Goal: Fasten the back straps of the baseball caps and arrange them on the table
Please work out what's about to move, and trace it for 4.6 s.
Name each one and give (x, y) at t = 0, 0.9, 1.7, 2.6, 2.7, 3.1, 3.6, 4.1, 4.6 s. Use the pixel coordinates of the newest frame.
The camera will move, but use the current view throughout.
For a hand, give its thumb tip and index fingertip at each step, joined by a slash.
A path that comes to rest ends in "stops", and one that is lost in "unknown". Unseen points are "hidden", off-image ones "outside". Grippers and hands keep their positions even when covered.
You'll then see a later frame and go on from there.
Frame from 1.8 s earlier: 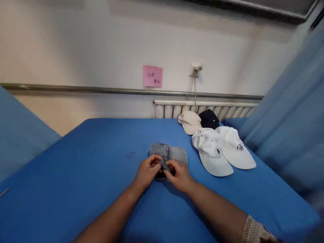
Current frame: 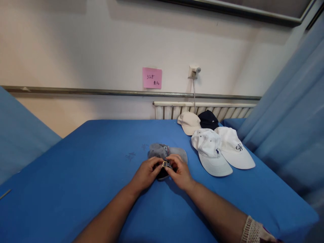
gray denim baseball cap: (167, 155) (156, 160) (146, 133) (95, 153) (96, 153) (92, 155) stops
pale blue polo baseball cap: (210, 151) (210, 151) (210, 151) (210, 151) (210, 151) (210, 151) (201, 150) (167, 151) (168, 152)
left hand: (162, 166)/(165, 167) (132, 149)/(127, 146) (137, 135)/(138, 135) (71, 163)/(73, 161) (70, 164)/(71, 162) (112, 149)/(112, 144) (159, 162)/(158, 155) (146, 160)/(146, 146) (149, 159)/(149, 152)
right hand: (167, 168)/(166, 161) (179, 155)/(178, 152) (172, 160)/(171, 159) (168, 166)/(169, 165) (167, 167)/(168, 166) (198, 155)/(200, 149) (204, 146)/(203, 146) (184, 143)/(184, 138) (160, 169)/(158, 164)

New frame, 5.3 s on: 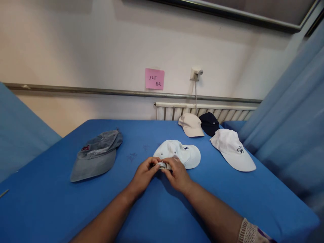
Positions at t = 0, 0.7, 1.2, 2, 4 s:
pale blue polo baseball cap: (176, 153) (178, 153) (179, 152) (178, 154) (168, 170)
left hand: (160, 164)/(158, 167) (151, 155)/(153, 157) (164, 170)/(165, 167) (163, 171)/(161, 178) (147, 155)/(157, 157)
right hand: (163, 170)/(161, 163) (163, 168)/(161, 163) (163, 170)/(162, 163) (161, 175)/(163, 170) (181, 151)/(180, 148)

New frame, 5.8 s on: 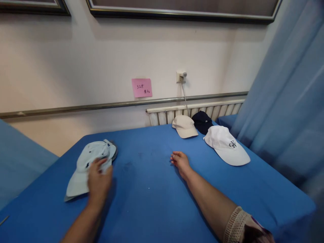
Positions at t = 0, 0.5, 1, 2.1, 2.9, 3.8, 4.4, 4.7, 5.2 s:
beige baseball cap: (185, 126) (183, 125) (166, 147) (167, 153) stops
left hand: (123, 164)/(121, 158) (158, 168)/(160, 167) (142, 156)/(152, 157) (153, 167)/(150, 159) (163, 174)/(166, 172) (161, 172)/(164, 169) (156, 175)/(162, 167) (146, 164)/(149, 163) (148, 162)/(150, 163)
right hand: (172, 155)/(173, 153) (186, 131)/(188, 130) (186, 147)/(188, 147) (162, 164)/(160, 166) (164, 165)/(162, 166) (163, 163)/(164, 163) stops

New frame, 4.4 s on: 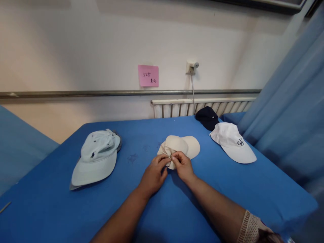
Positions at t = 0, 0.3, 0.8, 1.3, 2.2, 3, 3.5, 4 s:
beige baseball cap: (177, 147) (178, 147) (177, 147) (178, 148) (175, 147) (177, 147) (165, 150) (149, 175)
left hand: (166, 168)/(171, 160) (156, 156)/(157, 156) (157, 155)/(158, 156) (168, 166)/(169, 161) (164, 165)/(166, 164) (148, 162)/(144, 155) (155, 157)/(161, 152) (137, 161)/(151, 158)
right hand: (172, 157)/(172, 158) (174, 155)/(174, 156) (173, 156)/(172, 157) (173, 158)/(173, 159) (174, 171)/(170, 158) (176, 160)/(177, 156) (169, 178)/(167, 165) (169, 163)/(165, 165)

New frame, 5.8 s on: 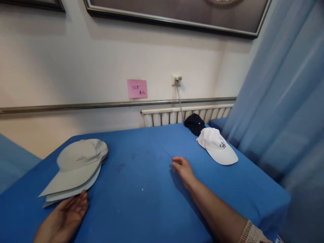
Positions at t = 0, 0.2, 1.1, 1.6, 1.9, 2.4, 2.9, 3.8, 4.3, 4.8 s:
white CK baseball cap: (217, 144) (217, 144) (157, 161) (154, 158) (155, 158) (157, 158) (156, 158) (155, 155) (137, 170) (136, 186)
left hand: (84, 200)/(85, 190) (119, 190)/(119, 183) (142, 168)/(144, 165) (142, 171)/(142, 166) (139, 172)/(135, 165) (157, 180)/(160, 176) (153, 182)/(155, 168) (151, 193)/(157, 180) (125, 173)/(129, 167) (118, 168)/(137, 165)
right hand: (173, 162)/(174, 159) (203, 147)/(211, 141) (175, 150)/(168, 148) (154, 178)/(153, 175) (157, 173)/(158, 175) (158, 173)/(160, 176) (158, 181)/(153, 172) (158, 173)/(158, 169) (164, 165)/(163, 157) (154, 175)/(150, 173)

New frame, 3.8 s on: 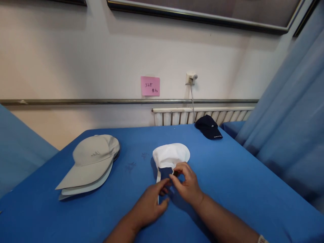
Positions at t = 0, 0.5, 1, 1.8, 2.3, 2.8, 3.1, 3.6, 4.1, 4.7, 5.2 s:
white CK baseball cap: (171, 157) (151, 171) (151, 188) (157, 154) (124, 153) (92, 153) stops
dark navy baseball cap: (208, 127) (208, 127) (208, 127) (208, 127) (208, 127) (208, 127) (208, 127) (208, 125) (172, 152) (173, 154) (176, 157)
left hand: (166, 198)/(172, 184) (139, 172)/(143, 167) (133, 167)/(151, 165) (145, 166)/(146, 162) unknown
right hand: (174, 177)/(174, 172) (179, 168)/(178, 159) (169, 178)/(164, 175) (187, 159)/(179, 160) (181, 167)/(178, 166) (180, 165)/(179, 163) (207, 145)/(209, 141) (215, 133)/(215, 133) (195, 150)/(196, 148) (175, 174)/(169, 164) (179, 175)/(173, 170)

